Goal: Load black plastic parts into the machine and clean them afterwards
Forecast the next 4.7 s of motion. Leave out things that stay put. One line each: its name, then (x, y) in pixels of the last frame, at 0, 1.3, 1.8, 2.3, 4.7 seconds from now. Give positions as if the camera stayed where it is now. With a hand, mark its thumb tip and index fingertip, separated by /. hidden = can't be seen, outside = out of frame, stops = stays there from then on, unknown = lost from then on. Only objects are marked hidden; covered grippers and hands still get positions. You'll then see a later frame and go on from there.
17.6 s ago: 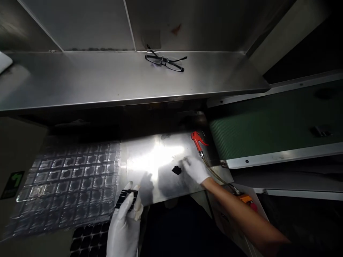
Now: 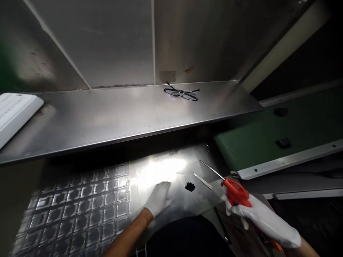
red air blow gun: (236, 192) hidden (237, 213) hidden (227, 207)
black plastic part: hidden (190, 224) (202, 248) outside (209, 232)
left hand: (179, 201)/(177, 184) (173, 225)/(198, 201) (179, 245)/(210, 224) (185, 256)/(218, 247) (185, 241)/(206, 217)

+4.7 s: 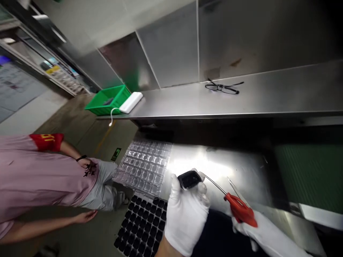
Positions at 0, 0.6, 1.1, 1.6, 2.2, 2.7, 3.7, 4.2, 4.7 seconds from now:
black plastic part: (189, 179) (190, 180) (192, 182) (196, 181) (188, 185) (175, 181) (176, 184) stops
left hand: (173, 172)/(191, 170) (173, 173)/(196, 175) (174, 174)/(198, 177) (184, 170)/(205, 169) (185, 185)/(188, 163) (191, 182)/(174, 167) stops
right hand: (233, 224)/(224, 217) (235, 226)/(229, 224) (236, 226)/(234, 230) (236, 225)/(230, 225) (234, 224)/(226, 215) (234, 227)/(223, 216) (234, 233)/(220, 218) (231, 229)/(224, 219) (231, 227)/(226, 220)

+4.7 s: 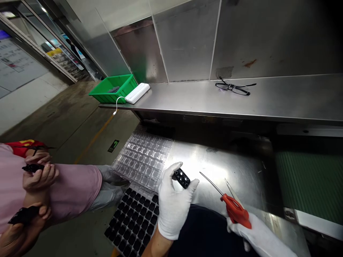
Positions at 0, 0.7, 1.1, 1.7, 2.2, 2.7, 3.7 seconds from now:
left hand: (195, 179)/(179, 163) (195, 179)/(180, 163) (196, 179)/(181, 163) (200, 179)/(185, 164) (201, 179)/(186, 163) (201, 181)/(185, 164) (202, 183)/(187, 165)
right hand: (229, 225)/(223, 218) (230, 225)/(229, 224) (230, 224)/(229, 225) (231, 222)/(227, 224) (231, 223)/(229, 224) (230, 224)/(227, 226) (229, 226)/(226, 227)

